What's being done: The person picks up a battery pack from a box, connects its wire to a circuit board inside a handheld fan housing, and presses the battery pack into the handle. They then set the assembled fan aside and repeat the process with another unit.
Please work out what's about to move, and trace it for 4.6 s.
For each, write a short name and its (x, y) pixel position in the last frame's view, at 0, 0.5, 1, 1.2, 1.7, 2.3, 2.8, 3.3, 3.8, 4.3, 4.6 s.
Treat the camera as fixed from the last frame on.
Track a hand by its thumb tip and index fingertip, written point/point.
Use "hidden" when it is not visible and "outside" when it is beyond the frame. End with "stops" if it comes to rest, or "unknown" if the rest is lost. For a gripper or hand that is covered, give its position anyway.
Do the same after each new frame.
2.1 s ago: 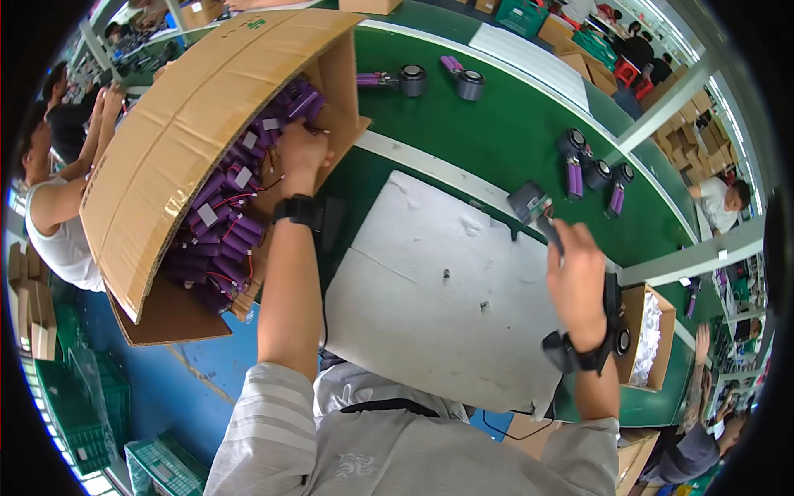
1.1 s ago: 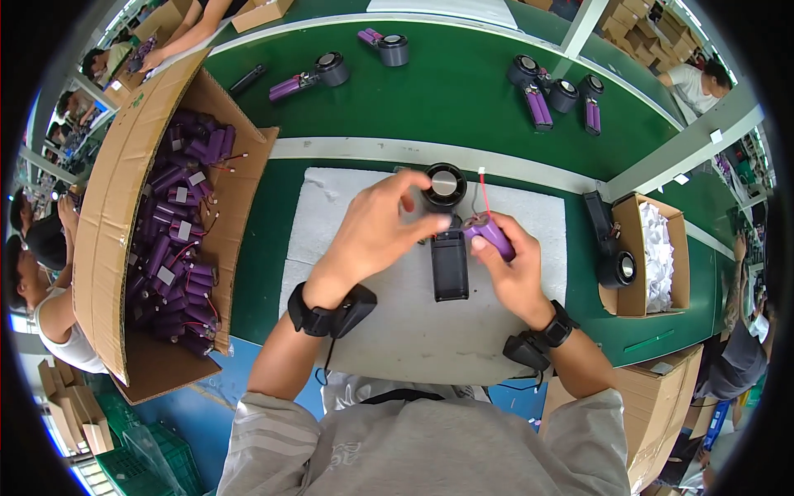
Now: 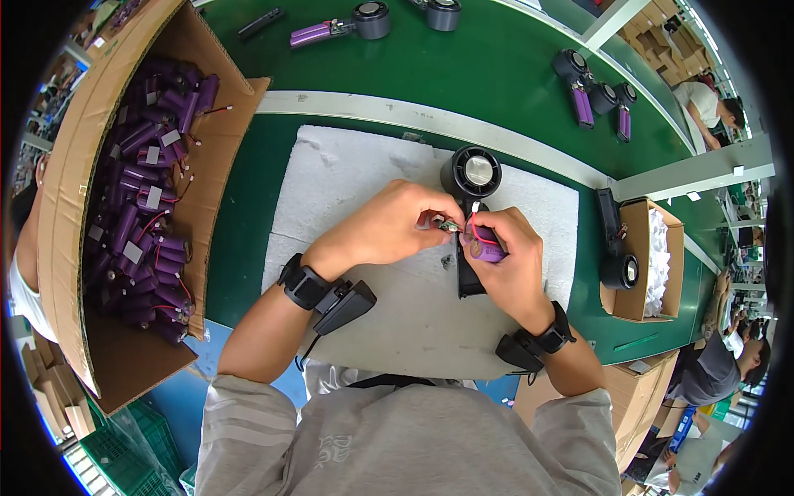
purple battery pack: (488, 246) (477, 248) (471, 259) (490, 246) (490, 272) (506, 259) (498, 260) (495, 258) stops
left hand: (446, 241)/(457, 223) (434, 237)/(454, 224) (438, 242)/(456, 235) (436, 244)/(448, 236) (455, 237)/(450, 235) (457, 236)/(451, 236) (453, 236)/(448, 235) (445, 245)/(452, 228) (438, 241)/(459, 212) (444, 240)/(456, 217) (442, 240)/(460, 219)
right hand: (461, 240)/(471, 221) (460, 244)/(467, 225) (458, 252)/(462, 232) (461, 246)/(473, 231) (467, 255)/(467, 259) (477, 240)/(470, 238) (466, 244)/(466, 234) (459, 245)/(459, 239) (460, 248)/(457, 240) stops

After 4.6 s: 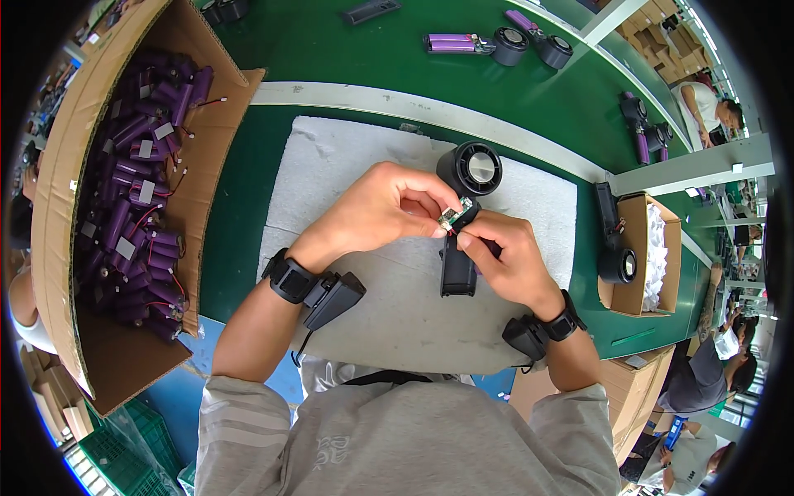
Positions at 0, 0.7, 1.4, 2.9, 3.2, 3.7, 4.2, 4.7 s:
black handheld fan housing: (464, 216) (463, 214) (465, 218) (465, 217) (465, 216) (466, 217) (443, 202) (443, 200)
purple battery pack: (490, 250) (490, 251) (490, 247) (497, 254) (498, 253) (501, 269) (490, 226) (487, 223)
left hand: (440, 233)/(458, 212) (446, 224)/(463, 198) (448, 228)/(456, 211) (444, 230)/(461, 211) (441, 229)/(460, 211) (437, 225)/(473, 215) (425, 216)/(451, 195) (425, 217)/(451, 198)
right hand: (463, 240)/(460, 236) (466, 224)/(475, 204) (465, 225)/(473, 203) (474, 229)/(477, 212) (475, 230)/(476, 213) (475, 247)/(481, 225) (494, 246)/(492, 220) (497, 238)/(499, 228)

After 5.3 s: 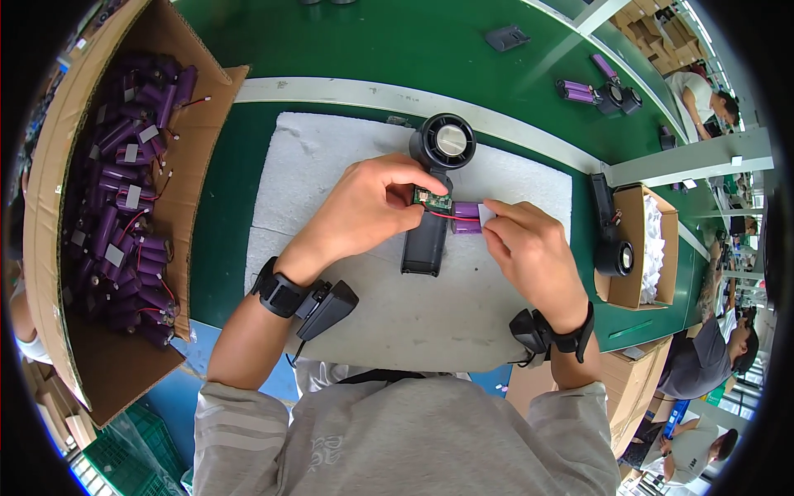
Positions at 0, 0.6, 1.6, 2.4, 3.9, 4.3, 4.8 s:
purple battery pack: (478, 218) (483, 217) (477, 223) (474, 266) (436, 239) stops
white adhesive backing paper: (486, 215) (531, 184) hidden hidden hidden hidden hidden
left hand: (414, 214)/(438, 196) (413, 212)/(437, 194) (419, 216)/(439, 193) (429, 216)/(443, 196) (427, 234)/(442, 196) (418, 236)/(436, 196) (421, 238)/(438, 196)
right hand: (494, 232)/(496, 226) (549, 188)/(546, 182) (477, 238)/(468, 204) (475, 312)/(456, 224) (430, 270)/(441, 207) (429, 282)/(434, 211) (428, 284)/(430, 210)

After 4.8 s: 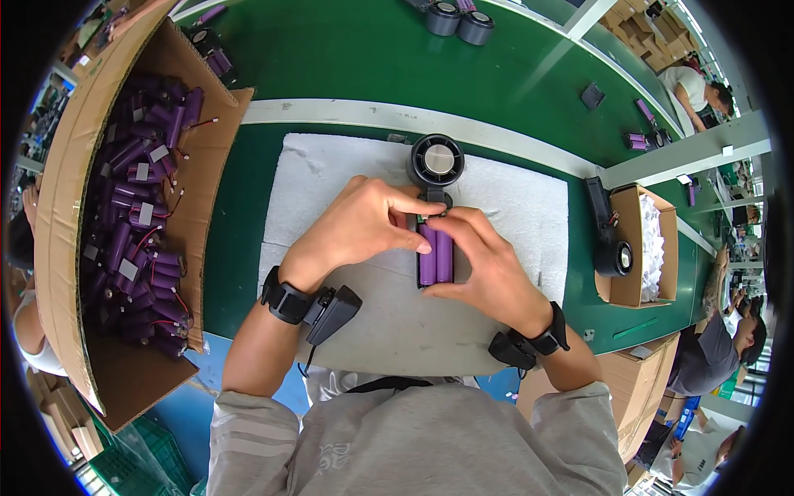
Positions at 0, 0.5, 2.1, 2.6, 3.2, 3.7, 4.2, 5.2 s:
black handheld fan housing: (435, 207) (433, 206) (471, 40) stops
purple battery pack: (435, 254) (434, 255) (476, 58) stops
black handheld fan housing: (433, 11) (433, 11) (429, 213) (469, 275) (471, 275) (471, 275) (468, 215) (472, 218)
purple battery pack: hidden hidden hidden hidden (209, 111) (504, 240) (509, 208) (481, 257)
left hand: (422, 250)/(437, 210) (422, 248)/(438, 209) (261, 106)/(236, 99) (198, 104)/(185, 105) (213, 101)/(210, 83) (458, 265)/(477, 228) (454, 248)/(446, 225) (440, 252)/(456, 234)
right hand: (431, 293)/(430, 223) (434, 292)/(432, 230) (503, 220)/(477, 166) (498, 253)/(452, 238) (516, 231)/(499, 193) (506, 228)/(470, 240) (492, 212)/(495, 197) (461, 247)/(468, 233)

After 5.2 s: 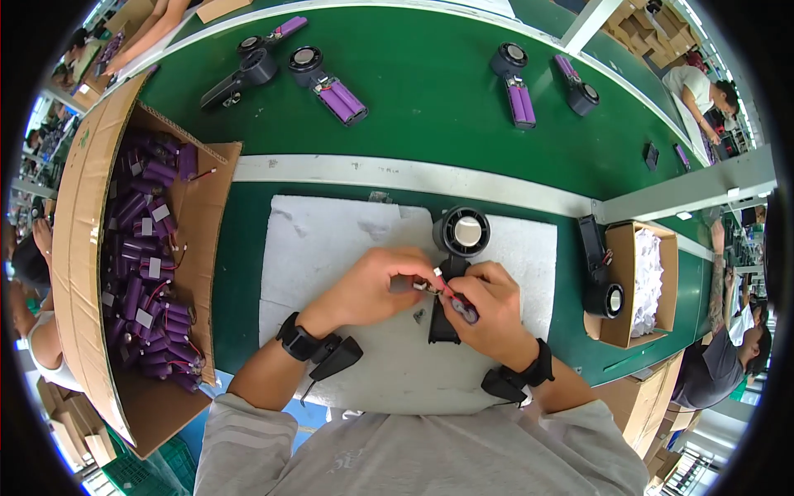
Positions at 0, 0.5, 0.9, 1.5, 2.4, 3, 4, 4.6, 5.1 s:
purple battery pack: (463, 308) (471, 304) (477, 310) (482, 302) (479, 301) (478, 303) (474, 296) (480, 291) (481, 297)
left hand: (423, 303)/(437, 288) (431, 295)/(438, 282) (432, 292)/(431, 285) (429, 305)/(443, 283) (424, 296)/(434, 282) (424, 292)/(443, 273) (419, 287)/(437, 274) (433, 295)/(449, 259) (432, 294)/(449, 260)
right hand: (444, 296)/(449, 286) (450, 293)/(452, 286) (451, 300)/(454, 294) (456, 299)/(455, 294) (454, 301)/(452, 297) (451, 292)/(450, 286) (442, 290)/(447, 267) (450, 276)/(457, 272) (455, 282)/(459, 275)

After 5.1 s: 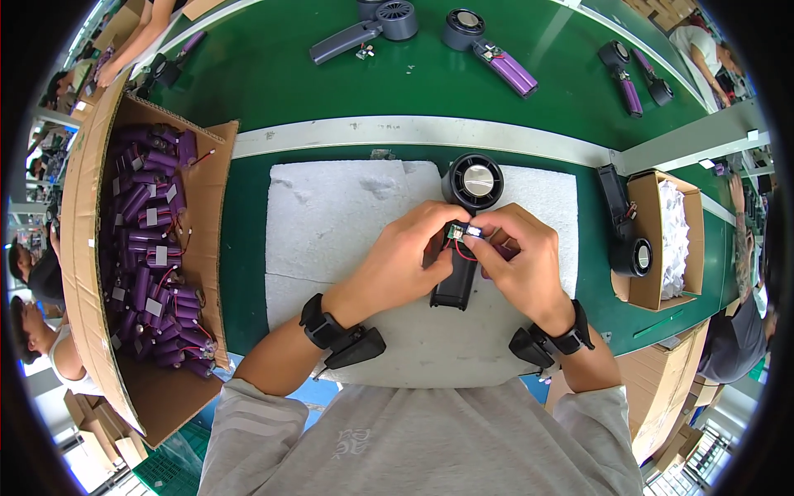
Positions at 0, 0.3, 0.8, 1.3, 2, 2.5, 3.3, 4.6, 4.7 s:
black handheld fan housing: (464, 229) (464, 231) (464, 233) (463, 235) (442, 220) stops
purple battery pack: (500, 254) (502, 257) (500, 261) (497, 262) (489, 242) (486, 243) (491, 243) (464, 294) (457, 286)
left hand: (448, 255)/(463, 217) (447, 257)/(467, 221) (448, 256)/(466, 220) (447, 250)/(467, 238) (425, 246)/(450, 218) (429, 243)/(450, 217) (429, 240)/(451, 216) (438, 241)/(457, 219) (440, 239)/(456, 220)
right hand: (472, 240)/(475, 232) (474, 248)/(473, 234) (474, 249)/(472, 235) (474, 254)/(482, 237) (504, 242)/(506, 226) (500, 257)/(504, 247) (600, 221)/(604, 211) (477, 328)/(459, 258) (469, 319)/(456, 252)

